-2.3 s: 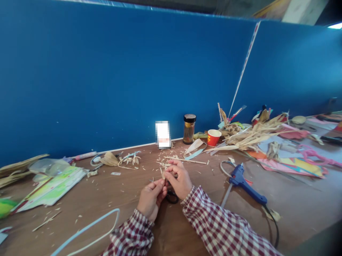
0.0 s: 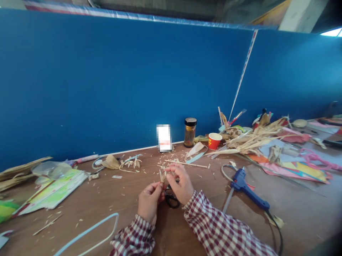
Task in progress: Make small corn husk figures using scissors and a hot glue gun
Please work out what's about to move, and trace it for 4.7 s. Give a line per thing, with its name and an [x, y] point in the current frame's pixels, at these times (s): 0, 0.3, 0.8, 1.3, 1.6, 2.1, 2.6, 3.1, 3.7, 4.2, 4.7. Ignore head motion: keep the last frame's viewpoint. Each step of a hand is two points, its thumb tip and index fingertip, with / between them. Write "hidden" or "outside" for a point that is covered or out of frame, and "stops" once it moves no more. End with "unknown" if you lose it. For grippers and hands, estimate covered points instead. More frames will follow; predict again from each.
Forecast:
small corn husk figure: [162, 178] [160, 178] [156, 177] [156, 177] [157, 177] [159, 178] [158, 176] stops
blue hot glue gun: [243, 185] [243, 185] [243, 185] [243, 185] [243, 185] [243, 185] [243, 185] [243, 185] [243, 185] [246, 186] [258, 182]
short corn husk strip: hidden hidden [158, 180] [157, 183] [158, 181] [166, 177] [172, 173] [178, 170] [180, 172] stops
left hand: [164, 183]/[164, 184] [162, 183]/[162, 183] [158, 181]/[158, 179] [158, 181]/[159, 179] [159, 182]/[160, 180] [162, 183]/[162, 181] [160, 182]/[161, 181] [159, 181]/[158, 180] stops
right hand: [170, 176]/[166, 171] [166, 180]/[164, 179] [163, 184]/[161, 184] [161, 189]/[158, 187] [162, 186]/[159, 185] [163, 183]/[162, 180] [171, 175]/[168, 175] [181, 173]/[178, 170] [221, 160]/[216, 159] [248, 194]/[250, 191] [258, 187]/[259, 178]

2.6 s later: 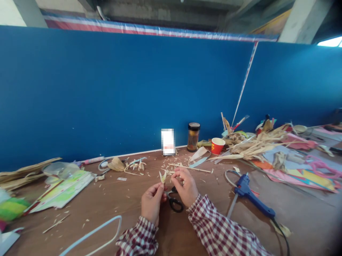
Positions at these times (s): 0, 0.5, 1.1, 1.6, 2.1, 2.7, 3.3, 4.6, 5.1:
blue hot glue gun: [247, 191] [247, 191] [247, 191] [250, 192] [261, 187] [191, 192] [187, 191] stops
short corn husk strip: [176, 177] [181, 174] [183, 176] stops
right hand: [175, 178]/[173, 178] [185, 177]/[182, 174] [224, 165]/[220, 164] [253, 200]/[255, 197] [262, 193]/[263, 184] [198, 199]/[197, 212] [194, 199]/[194, 212] stops

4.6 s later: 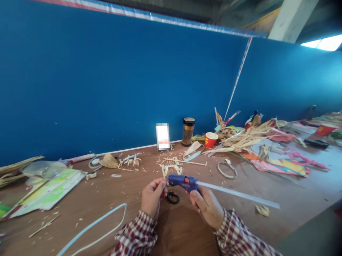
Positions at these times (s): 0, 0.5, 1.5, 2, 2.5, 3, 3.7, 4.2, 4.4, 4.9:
small corn husk figure: [165, 174] [164, 174] [165, 174] [165, 174] [163, 173] [159, 172] [154, 172] [159, 173] stops
blue hot glue gun: [186, 183] [186, 184] [187, 184] [188, 183] [213, 177] [238, 178] stops
short corn husk strip: [178, 169] [178, 169] [178, 169] [178, 169] [178, 169] [178, 169] [175, 168] [165, 171] [165, 171] [166, 182]
left hand: [166, 181]/[166, 181] [166, 180]/[166, 181] [166, 181]/[166, 181] [166, 181]/[166, 181] [164, 179]/[164, 179] [161, 178]/[160, 179] [157, 177]/[157, 177] [162, 178]/[160, 178] stops
right hand: [192, 191]/[191, 201] [191, 191]/[191, 201] [192, 191]/[190, 200] [192, 190]/[190, 200] [216, 186]/[216, 176] [241, 184]/[240, 180] [178, 173]/[178, 169] [167, 170]/[166, 171] [168, 170]/[167, 171] [168, 179]/[167, 179]

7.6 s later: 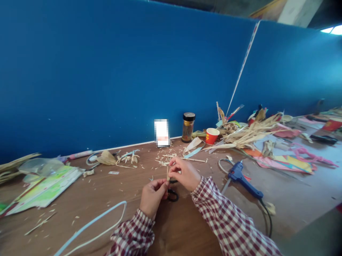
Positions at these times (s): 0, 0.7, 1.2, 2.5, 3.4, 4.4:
small corn husk figure: [168, 177] [167, 178] [162, 172] stops
left hand: [170, 182]/[169, 181] [170, 182]/[167, 184] [164, 177]/[162, 177] [164, 179]/[162, 178] [164, 179]/[161, 177] [162, 179]/[159, 173]
right hand: [170, 175]/[170, 167] [169, 175]/[168, 167] [172, 165]/[171, 159] [162, 177]/[164, 177] stops

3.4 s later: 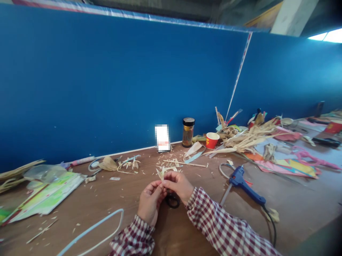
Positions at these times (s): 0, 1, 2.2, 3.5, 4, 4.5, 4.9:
small corn husk figure: [161, 176] [162, 178] [162, 184] [161, 183] [162, 182] [163, 177] [163, 174]
left hand: [164, 185]/[162, 183] [162, 185]/[159, 179] [161, 183]/[145, 164] [163, 183]/[149, 167] [163, 184]/[151, 168] [160, 186]/[162, 173] [165, 188]/[168, 175]

